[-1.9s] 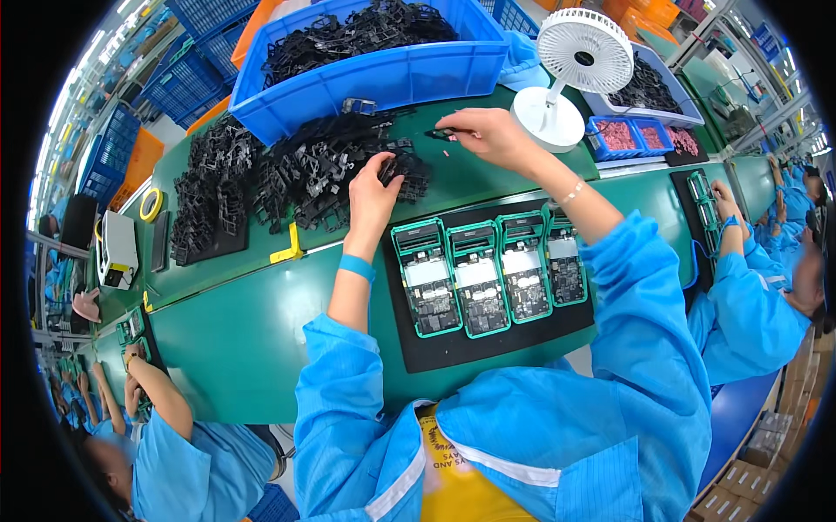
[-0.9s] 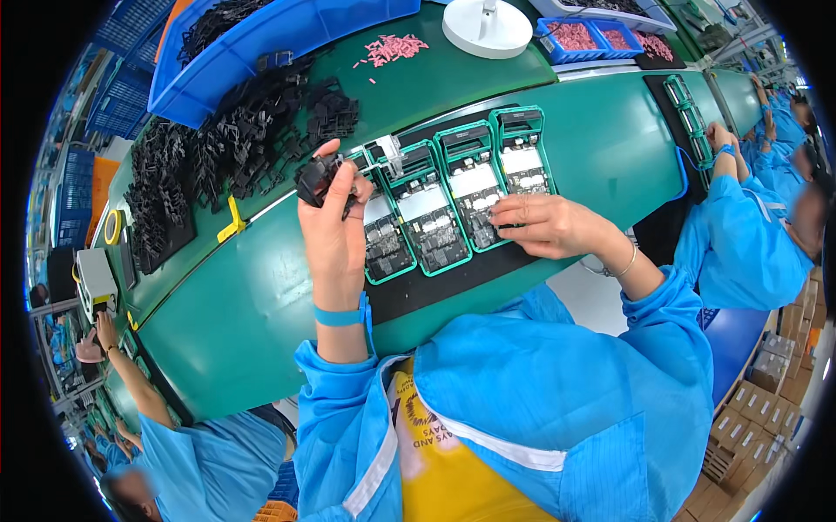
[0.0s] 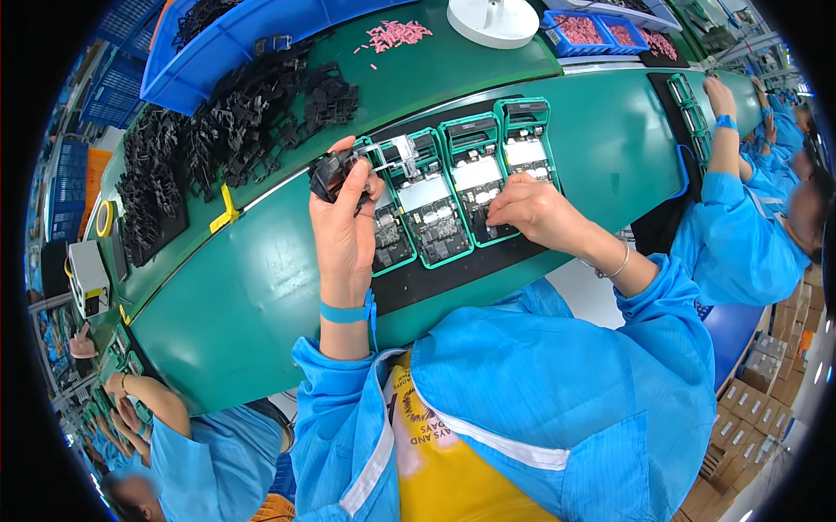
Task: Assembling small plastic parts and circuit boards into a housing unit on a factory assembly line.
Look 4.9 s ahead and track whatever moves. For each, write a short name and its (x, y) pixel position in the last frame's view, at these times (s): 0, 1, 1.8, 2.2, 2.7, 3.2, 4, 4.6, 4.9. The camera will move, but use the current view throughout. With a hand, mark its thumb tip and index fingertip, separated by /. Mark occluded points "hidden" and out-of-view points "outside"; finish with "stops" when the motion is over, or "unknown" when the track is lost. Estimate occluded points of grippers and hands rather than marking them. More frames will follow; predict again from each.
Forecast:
black tray with four green housings: (455, 198) (455, 198) (455, 198) (455, 198) (585, 143) (599, 130) stops
bunch of black plastic brackets: (336, 175) (350, 221) (317, 284) (321, 279) (505, 187) (360, 166) (319, 159) (311, 162) (310, 158)
black plastic bracket: hidden (497, 147) (528, 195) (534, 190) hidden hidden hidden hidden hidden
left hand: (360, 165)/(350, 141) (372, 207)/(355, 176) (319, 274)/(323, 251) (326, 268)/(331, 247) (517, 184)/(524, 175) (373, 151)/(384, 138) (308, 150)/(313, 133) stops
right hand: (510, 224)/(497, 222) (506, 154)/(491, 126) (533, 203)/(525, 189) (539, 196)/(527, 170) (629, 130)/(627, 119) (342, 105)/(357, 84) (379, 68)/(382, 65) (334, 113)/(334, 107) (331, 131)/(327, 125)

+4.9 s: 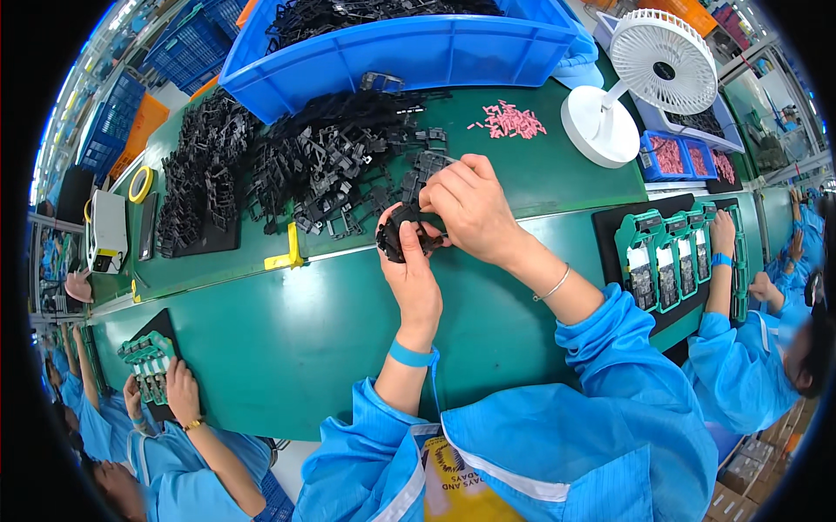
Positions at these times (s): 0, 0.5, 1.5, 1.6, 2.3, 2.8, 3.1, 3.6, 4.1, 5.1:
bunch of black plastic brackets: (404, 232) (400, 233) (392, 230) (384, 232) (410, 233) (402, 236) (398, 235) (407, 232) stops
left hand: (402, 224)/(406, 206) (400, 223)/(403, 204) (399, 221)/(392, 200) (388, 220)/(387, 198) (417, 221)/(414, 202) (409, 223)/(402, 205) (407, 223)/(399, 204) (416, 219)/(412, 203) (413, 218)/(415, 198) (427, 218)/(424, 202)
right hand: (433, 211)/(434, 206) (432, 200)/(426, 194) (435, 214)/(437, 205) (426, 249)/(422, 230) (463, 164)/(465, 161) (454, 210)/(450, 206) (447, 214)/(438, 204) (444, 211)/(436, 205) (449, 188)/(460, 173) (483, 123)/(487, 122)

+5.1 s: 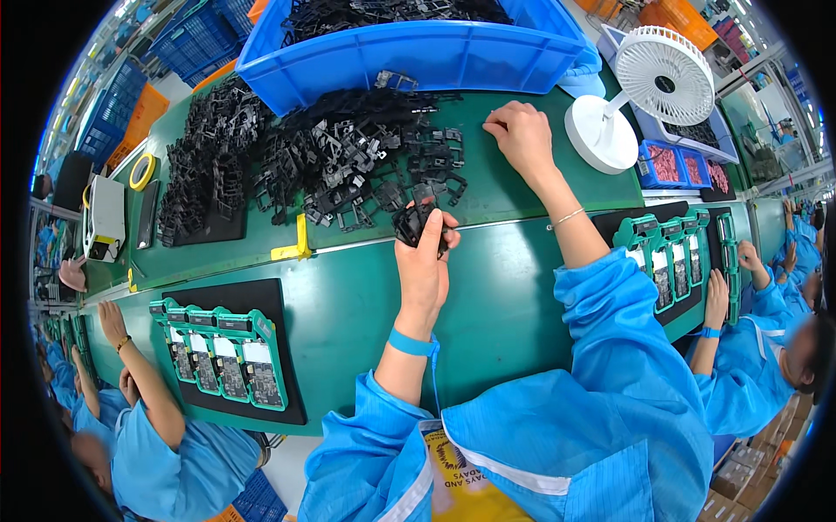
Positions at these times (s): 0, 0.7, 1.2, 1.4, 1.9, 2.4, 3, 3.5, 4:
black plastic bracket: hidden hidden hidden hidden (430, 169) (428, 166) (448, 208) stops
right hand: (489, 127)/(493, 126) (462, 190)/(465, 188) (462, 194)/(466, 191) (464, 188)/(459, 181) (459, 206)/(452, 205) (438, 169)/(451, 153) (483, 212)/(481, 201) (503, 163)/(506, 162) (505, 139)/(507, 140)

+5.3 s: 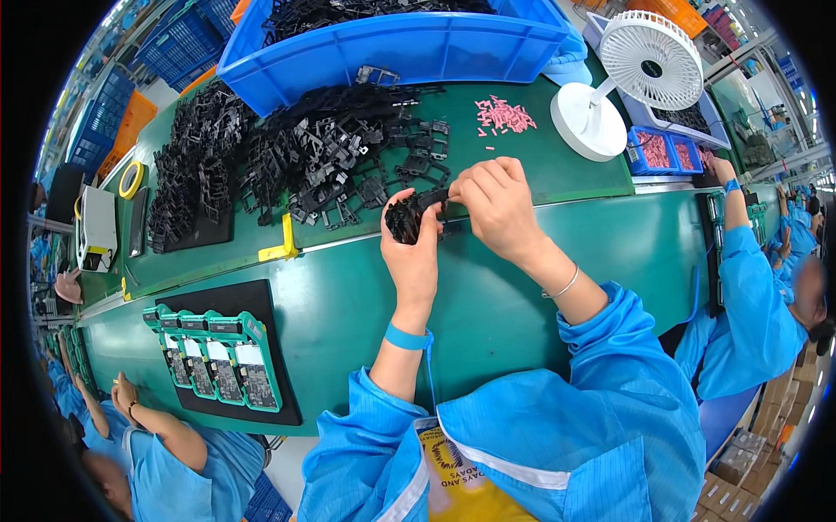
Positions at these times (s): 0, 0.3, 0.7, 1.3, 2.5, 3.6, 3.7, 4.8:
bunch of black plastic brackets: (410, 218) (416, 219) (413, 218) (418, 216) (362, 227) (404, 219) stops
black plastic bracket: hidden hidden (430, 134) (433, 130) (444, 205) (438, 203) (438, 203) hidden
left hand: (430, 209)/(413, 191) (435, 212)/(417, 192) (433, 210)/(414, 192) (436, 208)/(428, 187) (388, 210)/(361, 195) (430, 209)/(411, 191) (430, 209)/(411, 191) (434, 219)/(415, 196)
right hand: (462, 196)/(464, 195) (462, 198)/(462, 192) (453, 199)/(448, 190) (436, 141)/(433, 111) (481, 208)/(478, 205) (466, 195)/(470, 195) (465, 196)/(470, 197) (467, 207)/(454, 190)

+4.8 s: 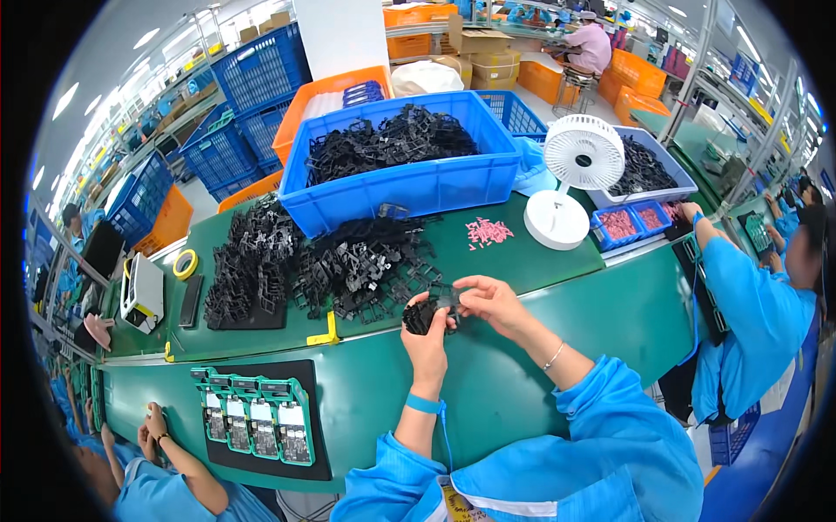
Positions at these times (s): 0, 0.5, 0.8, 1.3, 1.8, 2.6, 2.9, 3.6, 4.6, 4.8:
black tray with four green housings: (260, 419) (255, 409) (254, 410) (257, 411) (448, 374) (475, 378) stops
bunch of black plastic brackets: (423, 315) (326, 455) (316, 497) (326, 493) (376, 454) (363, 441) (354, 444) (383, 427) (325, 329) (332, 322)
black plastic bracket: hidden hidden hidden hidden hidden (427, 390) (422, 412) hidden (427, 414) (427, 414)
black plastic bracket: hidden hidden hidden hidden hidden hidden hidden (401, 413) (468, 408) (467, 409)
left hand: (442, 310)/(427, 295) (333, 447)/(308, 436) (319, 487)/(295, 479) (329, 484)/(305, 476) (390, 446)/(365, 432) (360, 439)/(351, 419) (357, 441)/(347, 423) (403, 425)/(372, 404) (341, 328)/(325, 309) (349, 319)/(334, 300)
right hand: (465, 300)/(456, 290) (322, 412)/(319, 401) (299, 401)/(305, 407) (313, 402)/(316, 394) (528, 344)/(519, 329) (446, 393)/(442, 383) (438, 409)/(433, 406) (413, 421)/(411, 408) (478, 404)/(481, 405) (477, 407)/(480, 406)

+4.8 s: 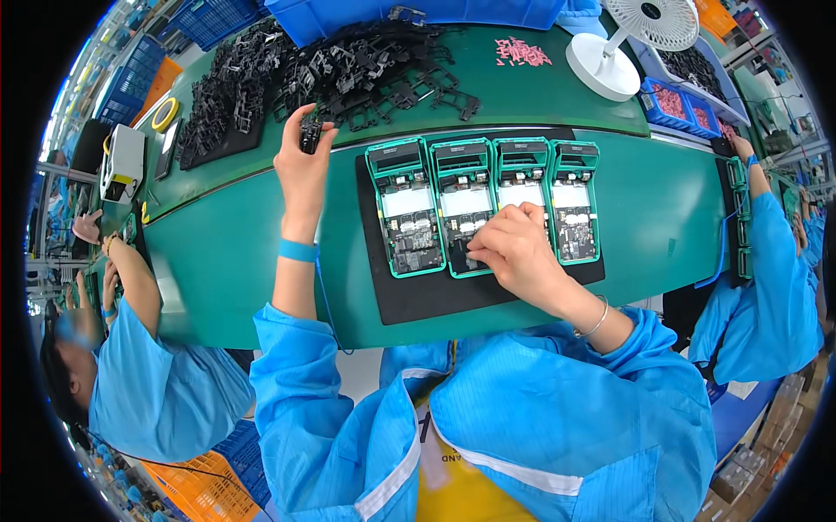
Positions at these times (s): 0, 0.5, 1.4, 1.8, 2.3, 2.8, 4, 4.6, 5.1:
black tray with four green housings: (481, 219) (481, 219) (481, 219) (481, 219) (481, 219) (481, 219) (481, 219) (487, 213) (565, 206)
bunch of black plastic brackets: (311, 134) (367, 105) (376, 108) (324, 125) (354, 210) (382, 227) (377, 261) (335, 275) (418, 248)
black plastic bracket: hidden hidden (412, 101) (508, 111) (511, 208) (512, 239) (522, 249) (522, 249) hidden
black plastic bracket: hidden hidden hidden hidden hidden hidden (557, 197) (574, 237) hidden
left hand: (332, 131)/(315, 108) (387, 115)/(372, 83) (381, 114)/(375, 87) (346, 120)/(329, 97) (366, 204)/(359, 191) (399, 226)/(387, 205) (411, 252)/(383, 221) (351, 268)/(332, 245) (443, 250)/(429, 223)
right hand: (479, 255)/(482, 253) (479, 257)/(481, 253) (441, 108)/(441, 103) (526, 121)/(510, 92) (536, 213)/(535, 194) (531, 238)/(525, 222) (563, 212)/(556, 184) (574, 249)/(570, 218) (631, 250)/(641, 212)

